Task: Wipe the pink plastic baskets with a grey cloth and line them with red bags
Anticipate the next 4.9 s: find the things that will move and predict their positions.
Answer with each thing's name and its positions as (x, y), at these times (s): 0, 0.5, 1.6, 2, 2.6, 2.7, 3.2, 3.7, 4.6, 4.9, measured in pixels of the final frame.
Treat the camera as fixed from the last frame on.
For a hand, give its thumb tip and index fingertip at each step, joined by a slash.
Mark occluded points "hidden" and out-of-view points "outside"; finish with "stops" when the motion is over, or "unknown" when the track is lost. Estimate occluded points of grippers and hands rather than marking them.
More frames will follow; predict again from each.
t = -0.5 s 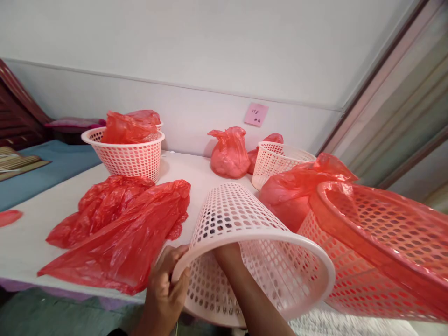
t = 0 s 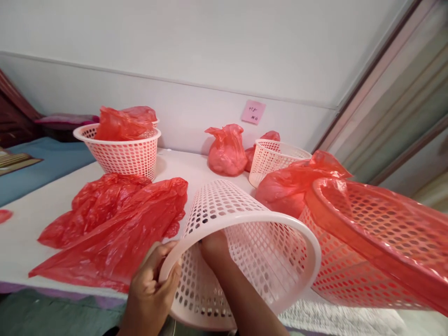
pink perforated plastic basket: (237, 250) (230, 244) (222, 229) (229, 218) (231, 229) (233, 232) (245, 245) (235, 238) (236, 238) (235, 232)
grey cloth: (204, 224) (189, 246) (205, 251) (206, 243) (208, 233) (207, 233) (215, 220) (199, 241) (202, 261) (203, 252)
left hand: (177, 259)/(179, 248) (171, 248)/(174, 245) (174, 232)/(176, 227) (196, 240)/(189, 226) (193, 249)/(195, 239) (193, 255)/(196, 242) (192, 272)/(200, 265) (184, 256)/(187, 240) (179, 234)/(183, 229) (186, 233)/(185, 229)
right hand: (199, 226)/(197, 217) (189, 269)/(178, 255) (195, 301)/(192, 265) (200, 282)/(191, 255) (221, 251)/(212, 247) (216, 245)/(208, 239) (208, 222)/(207, 213) (207, 246)/(200, 237) (204, 304)/(198, 268) (203, 292)/(198, 260)

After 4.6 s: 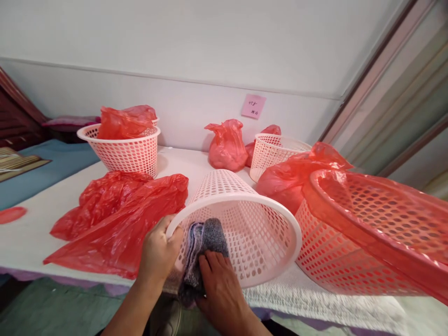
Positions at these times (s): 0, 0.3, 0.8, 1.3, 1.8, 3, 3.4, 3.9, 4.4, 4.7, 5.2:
pink perforated plastic basket: (232, 230) (231, 224) (230, 219) (243, 231) (243, 239) (231, 230) (239, 221) (239, 232) (243, 237) (241, 232) (237, 234)
grey cloth: (202, 252) (203, 244) (196, 238) (206, 225) (210, 228) (199, 245) (204, 234) (215, 228) (215, 229) (211, 234) (211, 247)
left hand: (178, 226)/(181, 222) (184, 225)/(183, 221) (187, 228)/(190, 224) (192, 244)/(197, 248) (182, 244)/(187, 249) (179, 223)/(178, 227) (195, 232)/(201, 229) (186, 229)/(192, 231) (187, 243)/(194, 242) (183, 233)/(188, 230) (178, 223)/(177, 223)
right hand: (203, 291)/(198, 259) (202, 281)/(198, 251) (204, 261)/(191, 244) (204, 230)/(200, 214) (215, 223)/(212, 209) (192, 290)/(193, 254) (199, 274)/(194, 244) (227, 245)/(219, 241) (222, 230)/(217, 220) (207, 243)/(197, 239) (206, 288)/(207, 265)

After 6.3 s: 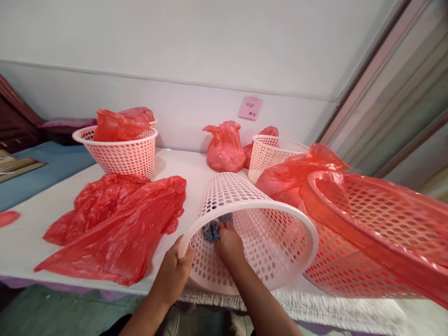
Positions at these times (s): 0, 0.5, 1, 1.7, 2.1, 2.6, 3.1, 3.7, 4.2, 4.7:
pink perforated plastic basket: (244, 233) (248, 238) (231, 228) (224, 226) (232, 221) (233, 226) (237, 235) (236, 235) (228, 228) (227, 223)
grey cloth: (216, 227) (215, 230) (214, 233) (197, 251) (199, 244) (208, 235) (205, 239) (218, 230) (204, 258) (200, 251)
left hand: (193, 246)/(198, 244) (189, 252)/(197, 242) (178, 238)/(180, 244) (175, 226)/(176, 231) (189, 231)/(190, 229) (186, 233)/(191, 230) (183, 248)/(190, 240) (180, 237)/(183, 232) (178, 227)/(179, 230) (183, 227)/(180, 231)

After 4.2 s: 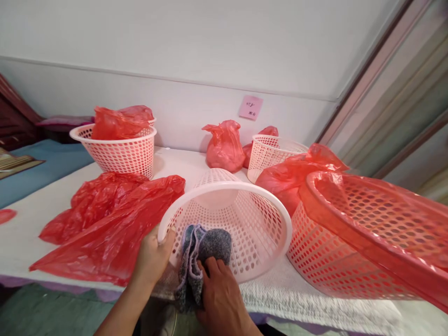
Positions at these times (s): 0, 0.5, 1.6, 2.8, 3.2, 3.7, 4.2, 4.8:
pink perforated plastic basket: (225, 228) (224, 223) (240, 235) (231, 231) (232, 229) (236, 234) (240, 241) (234, 237)
grey cloth: (201, 258) (197, 251) (202, 239) (207, 255) (200, 249) (197, 239) (202, 243) (207, 247)
left hand: (175, 226)/(176, 230) (179, 227)/(177, 231) (186, 238)/(191, 238) (176, 231)/(177, 238) (184, 229)/(184, 231) (183, 234)/(189, 232) (184, 243)/(188, 241) (176, 235)/(177, 231)
right hand: (197, 301)/(193, 262) (197, 278)/(192, 273) (201, 262)/(194, 245) (215, 289)/(207, 260) (195, 283)/(192, 263) (203, 262)/(193, 249) unknown

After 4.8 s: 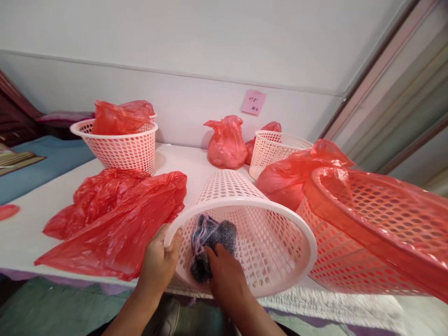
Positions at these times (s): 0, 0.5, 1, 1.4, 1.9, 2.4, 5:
pink perforated plastic basket: (238, 233) (234, 233) (243, 226) (249, 232) (245, 244) (237, 242) outside
grey cloth: (211, 244) (210, 245) (209, 239) (207, 232) (213, 233) (211, 236) outside
left hand: (180, 231)/(181, 227) (178, 219)/(175, 220) (193, 226)/(192, 226) (193, 228)/(197, 228) (184, 240)/(188, 230) (177, 232)/(182, 220) outside/(154, 309)
right hand: (219, 270)/(207, 252) (204, 286)/(202, 254) (205, 275)/(200, 254) (214, 264)/(203, 251) (221, 236)/(217, 224) (218, 259)/(210, 245) outside

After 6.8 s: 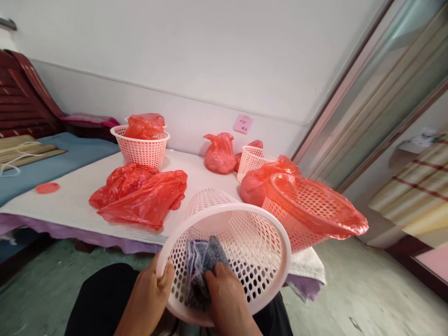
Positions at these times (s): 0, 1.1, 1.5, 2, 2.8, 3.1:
pink perforated plastic basket: (224, 256) (232, 253) (235, 258) (238, 258) (225, 247) (225, 234)
grey cloth: (203, 267) (202, 261) (211, 246) (215, 247) (215, 277) (207, 261)
left hand: (171, 259)/(172, 269) (183, 262)/(185, 265) (186, 264)/(185, 262) (186, 266)/(187, 263) (176, 240)/(173, 251) (188, 256)/(187, 258)
right hand: (215, 293)/(208, 289) (214, 284)/(206, 279) (221, 270)/(213, 261) (223, 266)/(216, 258) (218, 297)/(214, 291) (204, 298)/(208, 294)

